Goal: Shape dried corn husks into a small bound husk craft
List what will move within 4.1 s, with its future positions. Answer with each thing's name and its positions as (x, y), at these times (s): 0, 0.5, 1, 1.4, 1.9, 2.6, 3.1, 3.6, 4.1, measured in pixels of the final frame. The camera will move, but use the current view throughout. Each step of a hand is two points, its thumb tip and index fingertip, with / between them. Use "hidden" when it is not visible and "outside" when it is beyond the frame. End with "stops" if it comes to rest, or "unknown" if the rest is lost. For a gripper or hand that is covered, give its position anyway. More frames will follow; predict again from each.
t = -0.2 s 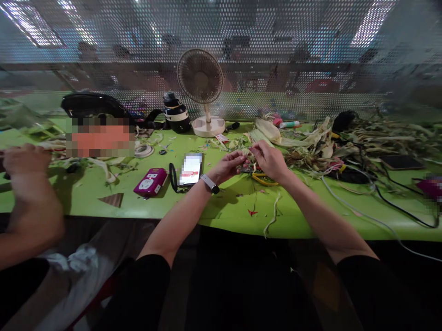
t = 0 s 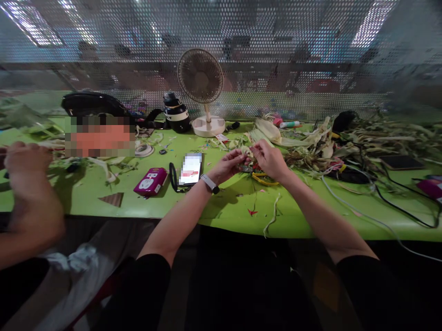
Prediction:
small corn husk craft: (247, 153) (246, 150) (245, 146) (246, 143) (248, 147) (247, 153) stops
right hand: (249, 149)/(252, 153) (248, 151)/(252, 155) (246, 155)/(242, 147) (246, 154)/(246, 138) (247, 145)/(247, 146) (252, 148)/(253, 144) (247, 159)/(248, 156) (269, 295)/(242, 280) (284, 262)/(266, 241)

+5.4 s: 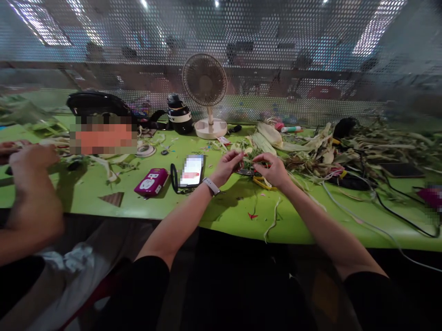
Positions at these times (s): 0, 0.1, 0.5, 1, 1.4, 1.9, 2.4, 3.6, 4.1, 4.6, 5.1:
small corn husk craft: (248, 156) (248, 156) (250, 158) (248, 159) (251, 158) (251, 161) (251, 162) (253, 164) (247, 170) (259, 163) (261, 160)
left hand: (247, 154)/(242, 158) (248, 155)/(243, 159) (248, 157)/(244, 160) (248, 156)/(244, 157) (251, 163)/(247, 162) (250, 162)/(247, 162) (253, 162)/(245, 167) (250, 162)/(246, 159) (251, 163)/(246, 163) (254, 167)/(251, 168) (257, 168)/(252, 167)
right hand: (254, 164)/(253, 163) (254, 165)/(253, 163) (255, 164)/(257, 162) (248, 168)/(245, 167) (247, 170)/(245, 171) (250, 165)/(254, 165) (251, 165)/(253, 168) (251, 166)/(253, 159) (250, 167)/(247, 166) (255, 160)/(254, 164) (257, 158)/(257, 164)

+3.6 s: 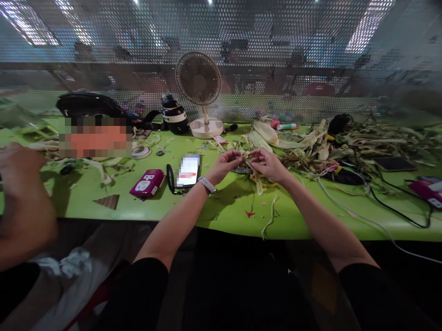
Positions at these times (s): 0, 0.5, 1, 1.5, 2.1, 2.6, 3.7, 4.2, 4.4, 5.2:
small corn husk craft: (249, 163) (243, 169) (255, 162) (257, 158) (254, 161) (252, 161) (248, 160) (248, 159) (249, 159) (254, 163)
left hand: (246, 160)/(242, 158) (247, 161)/(242, 161) (250, 165)/(247, 166) (253, 166)/(249, 165) (251, 165)/(246, 163) (249, 163)/(244, 162) (246, 160)/(243, 158) (243, 157)/(241, 156) (244, 160)/(242, 159) (254, 171)/(252, 168)
right hand: (248, 164)/(250, 158) (247, 165)/(243, 164) (251, 158)/(250, 162) (253, 157)/(253, 163) (251, 152)/(254, 159) (250, 153)/(252, 158) (249, 160)/(253, 165) (253, 158)/(254, 161) (255, 158)/(255, 161) (256, 152)/(253, 153)

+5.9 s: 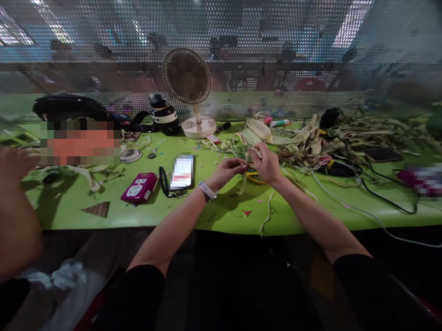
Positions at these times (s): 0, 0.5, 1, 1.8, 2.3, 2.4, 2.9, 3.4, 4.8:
left hand: (250, 169)/(247, 167) (241, 164)/(239, 160) (239, 160)/(236, 159) (245, 163)/(235, 158) (249, 166)/(238, 160) (248, 165)/(239, 159) (246, 166)/(238, 157) (241, 157)/(240, 157) (243, 160)/(238, 165)
right hand: (248, 150)/(250, 149) (262, 165)/(266, 163) (258, 141)/(265, 146) (243, 161)/(243, 163) (244, 162)/(244, 164) (244, 162)/(243, 164) (244, 163)/(243, 157) (246, 161)/(242, 155) (244, 165)/(243, 163)

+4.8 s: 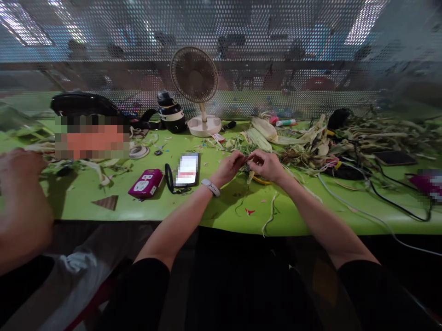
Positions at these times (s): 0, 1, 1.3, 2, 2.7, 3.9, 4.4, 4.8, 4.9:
small corn husk craft: (248, 165) (246, 164) (247, 163) (248, 164) (250, 165) (248, 159) (250, 155) (245, 158) (245, 157)
left hand: (248, 159)/(242, 164) (249, 160)/(242, 165) (248, 160)/(242, 165) (248, 161)/(241, 165) (249, 167)/(244, 169) (245, 159)/(244, 158) (238, 161)/(239, 164) (248, 159)/(240, 165) (248, 159)/(239, 165)
right hand: (248, 164)/(247, 162) (250, 165)/(249, 164) (251, 166)/(250, 165) (255, 164)/(253, 165) (255, 160)/(255, 158) (248, 155)/(252, 160) (251, 151)/(256, 157) (242, 161)/(250, 165) (242, 162)/(250, 165)

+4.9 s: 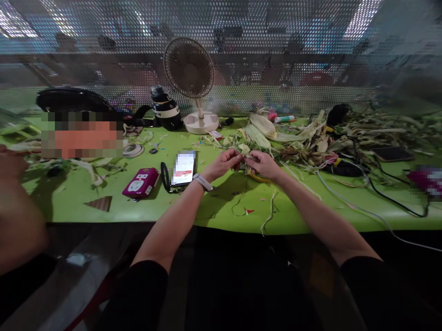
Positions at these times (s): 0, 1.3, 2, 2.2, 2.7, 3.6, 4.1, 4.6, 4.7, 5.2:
small corn husk craft: (244, 154) (246, 155) (252, 155) (249, 158) (251, 160) (241, 153) (239, 152) (238, 155) (238, 155) (244, 149)
left hand: (246, 157)/(238, 163) (246, 153)/(243, 161) (254, 162)/(248, 171) (253, 161)/(246, 168) (253, 161)/(253, 166) (244, 151)/(243, 149) (244, 151)/(241, 148) (242, 150)/(240, 146) (242, 150)/(240, 146) (242, 151)/(245, 149)
right hand: (241, 160)/(249, 163) (255, 150)/(255, 156) (251, 146)/(253, 154) (247, 151)/(250, 157) (252, 146)/(252, 151) (242, 165)/(247, 169) (239, 167)/(247, 171) (237, 172)/(246, 176) (237, 173)/(245, 177) (254, 145)/(255, 152)

